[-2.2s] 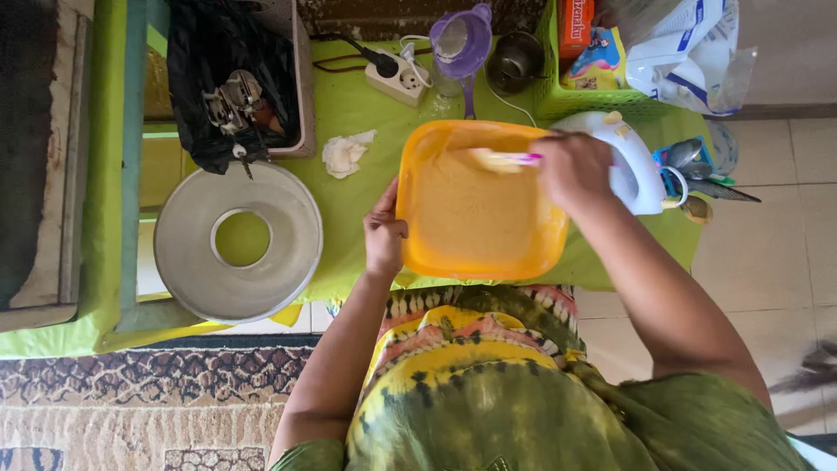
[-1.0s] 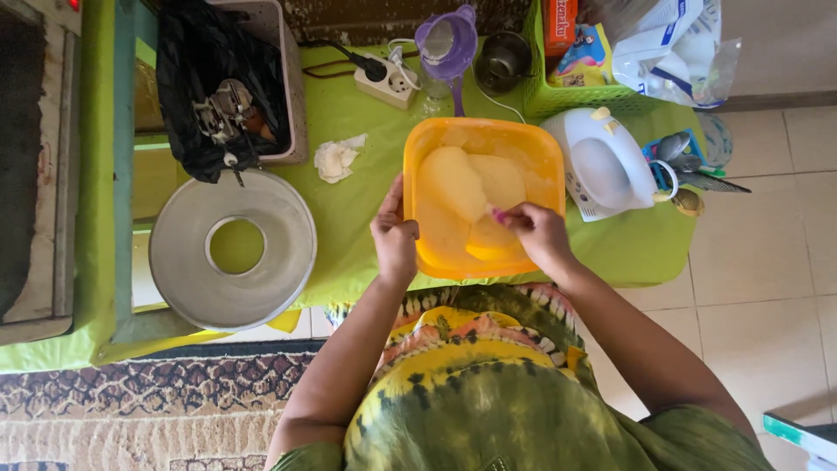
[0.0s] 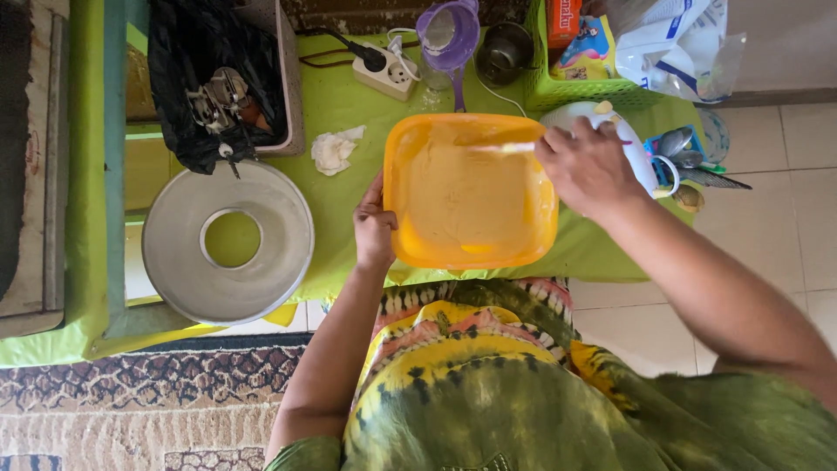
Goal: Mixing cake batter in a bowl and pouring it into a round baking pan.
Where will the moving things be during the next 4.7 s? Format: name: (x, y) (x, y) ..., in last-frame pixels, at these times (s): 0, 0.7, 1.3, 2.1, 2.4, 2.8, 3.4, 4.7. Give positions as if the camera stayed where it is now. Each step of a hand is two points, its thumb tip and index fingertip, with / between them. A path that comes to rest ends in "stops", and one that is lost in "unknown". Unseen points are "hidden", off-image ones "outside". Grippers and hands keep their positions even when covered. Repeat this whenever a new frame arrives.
orange plastic mixing bowl: (471, 191) (488, 188) (480, 189) (470, 193) (467, 194) (466, 194) (465, 199) (421, 189)
pink-handled spatula: (523, 148) (496, 243) (560, 192) (527, 156) (578, 137) (628, 134) (521, 206) (498, 193)
left hand: (398, 230)/(383, 168) (427, 224)/(411, 160) (414, 227)/(399, 164) (397, 230)/(380, 175) (392, 230)/(385, 177) (392, 233)/(384, 177) (387, 239)/(385, 187) (337, 251)/(350, 210)
right hand: (553, 146)/(548, 147) (523, 251)/(522, 259) (569, 174)/(577, 187) (575, 175)/(571, 166) (639, 156)/(643, 141) (685, 168)/(701, 164) (557, 219)/(560, 220) (553, 187)/(545, 184)

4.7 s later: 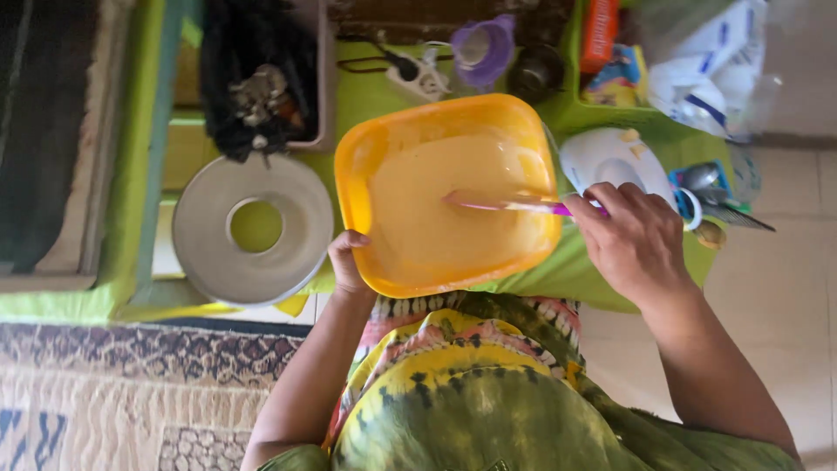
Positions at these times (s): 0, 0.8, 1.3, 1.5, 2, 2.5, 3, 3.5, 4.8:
orange plastic mixing bowl: (449, 195) (270, 161) (241, 167) (236, 172) (269, 168) (354, 166) (371, 172) (369, 176) (315, 106)
pink-handled spatula: (526, 205) (372, 145) (338, 150) (332, 155) (362, 162) (442, 187) (455, 199) (448, 201) (394, 88)
round metal ring baking pan: (254, 229) (254, 229) (257, 246) (262, 247) (330, 228) (481, 197) stops
left hand: (362, 246)/(378, 208) (200, 262)/(204, 214) (172, 271)/(170, 225) (167, 273)/(163, 227) (196, 259)/(196, 217) (269, 237)/(275, 194) (291, 235)/(298, 193) (298, 245)/(301, 209) (259, 192)/(242, 133)
right hand: (582, 205)/(573, 202) (397, 211)/(400, 199) (329, 223)/(337, 217) (333, 221)/(340, 219) (404, 207)/(409, 209) (550, 225)/(553, 223) (563, 218)/(567, 195) (496, 212)/(476, 195) (444, 86)/(439, 82)

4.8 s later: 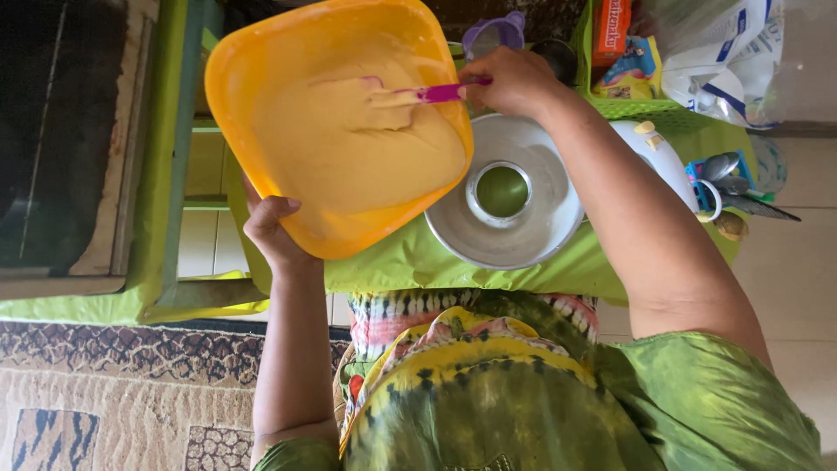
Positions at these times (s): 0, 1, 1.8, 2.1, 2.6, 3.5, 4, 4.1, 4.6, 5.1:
orange plastic mixing bowl: (340, 120) (336, 99) (370, 72) (394, 62) (450, 54) (534, 72) (548, 98) (547, 102) (520, 127) (468, 150)
pink-handled spatula: (416, 96) (402, 79) (429, 53) (451, 46) (504, 40) (577, 64) (599, 89) (600, 94) (579, 122) (541, 141)
left hand: (287, 209)/(269, 151) (285, 194)/(260, 124) (315, 165)/(290, 83) (335, 155)/(313, 68) (384, 140)/(369, 52) (453, 155)/(444, 56) (452, 186)/(455, 74) (448, 194)/(448, 79) (418, 229)/(412, 111) (370, 256)/(357, 146)
right hand: (468, 92)/(462, 88) (464, 75)/(460, 68) (500, 55)/(495, 47) (523, 52)/(516, 41) (580, 53)/(573, 43) (652, 92)/(653, 69) (672, 122)/(671, 100) (673, 128)/(675, 100) (656, 158)/(656, 136) (619, 170)/(614, 146)

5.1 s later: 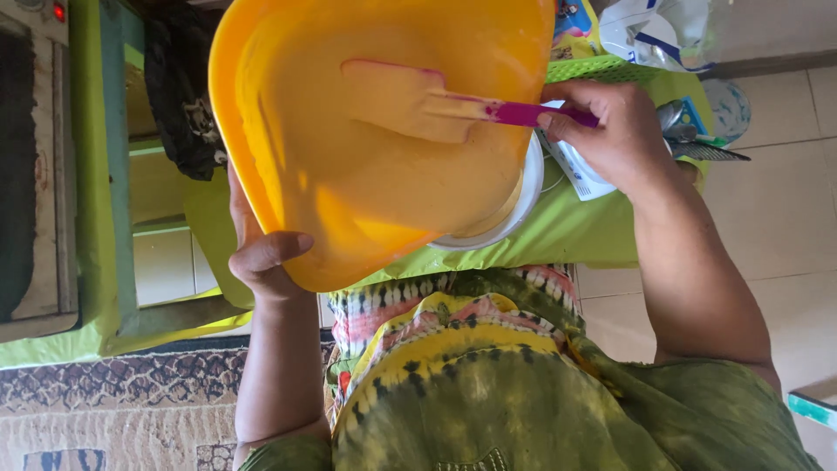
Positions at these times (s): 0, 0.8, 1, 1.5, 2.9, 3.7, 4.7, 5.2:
orange plastic mixing bowl: (379, 126) (281, 125) (268, 119) (242, 82) (271, 35) (375, 30) (484, 89) (462, 132)
pink-handled spatula: (468, 107) (391, 101) (377, 94) (359, 57) outside (536, 15) (555, 107) (531, 149)
left hand: (297, 249)/(263, 138) (220, 264)/(164, 161) (210, 256)/(147, 147) (198, 226)/(130, 124) (237, 183)/(178, 77) (318, 177)/(278, 64) (370, 232)/(341, 75) (350, 275)/(323, 128)
right hand: (548, 125)/(540, 101) (470, 113)/(462, 87) (459, 105)/(449, 81) (441, 71)/(430, 39) (525, 17)/outside (615, 43)/(617, 6) (623, 133)/(637, 95) (595, 171)/(607, 134)

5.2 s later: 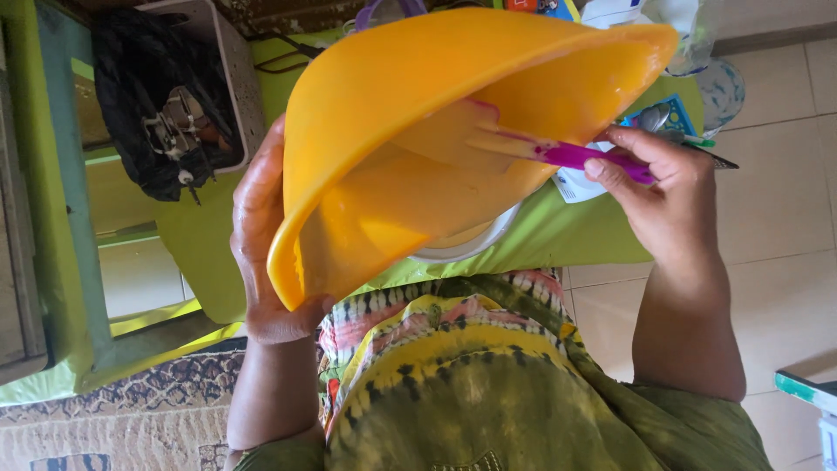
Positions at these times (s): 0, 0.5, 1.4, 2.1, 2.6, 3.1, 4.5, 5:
orange plastic mixing bowl: (445, 137) (397, 158) (255, 60) outside (363, 9) (389, 30) (391, 42) (392, 37)
pink-handled spatula: (521, 147) (475, 162) (367, 64) outside (486, 12) outside (494, 49) (516, 18)
left hand: (330, 302)/(286, 152) (311, 302)/(227, 194) (193, 254)/(71, 84) (260, 115)/(210, 76) (308, 96)/(286, 43) (321, 105)/(323, 51) (314, 131)/(307, 59) (317, 132)/(316, 67)
right hand: (588, 169)/(599, 129) (538, 178)/(543, 140) (432, 78)/(438, 31) (498, 17)/outside (589, 22)/(583, 7) outside/(581, 4) (550, 68)/(554, 69) (565, 45)/(575, 40)

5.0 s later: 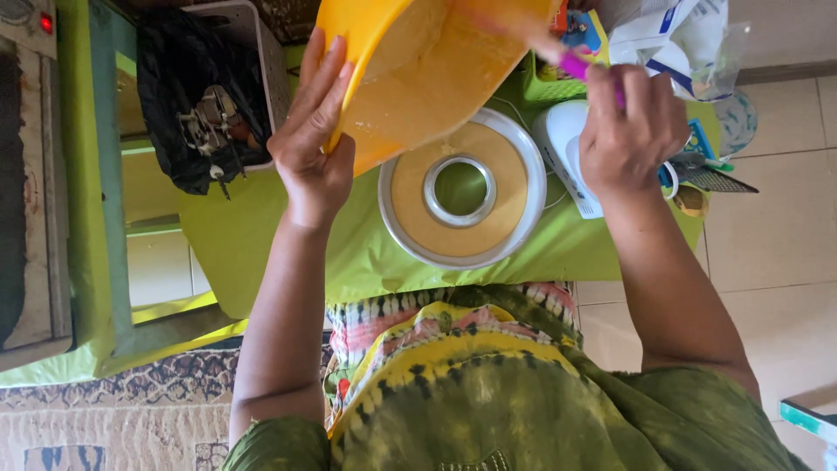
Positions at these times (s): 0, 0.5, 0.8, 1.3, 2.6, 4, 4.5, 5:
orange plastic mixing bowl: (429, 52) (415, 46) (403, 48) (406, 48) (394, 42) (404, 58) stops
pink-handled spatula: (543, 42) (498, 71) (466, 102) (488, 83) (515, 17) (423, 15) outside (476, 1)
left hand: (349, 136)/(359, 74) (343, 138)/(352, 80) (334, 138)/(328, 73) (334, 142)/(331, 78) (325, 143)/(329, 73) (329, 149)/(323, 75) (332, 157)/(329, 80) (334, 154)/(335, 83)
right hand: (588, 69)/(598, 65) (544, 107)/(540, 88) (507, 136)/(506, 125) (545, 104)/(538, 94) (556, 40)/(561, 18) outside/(482, 14) outside outside

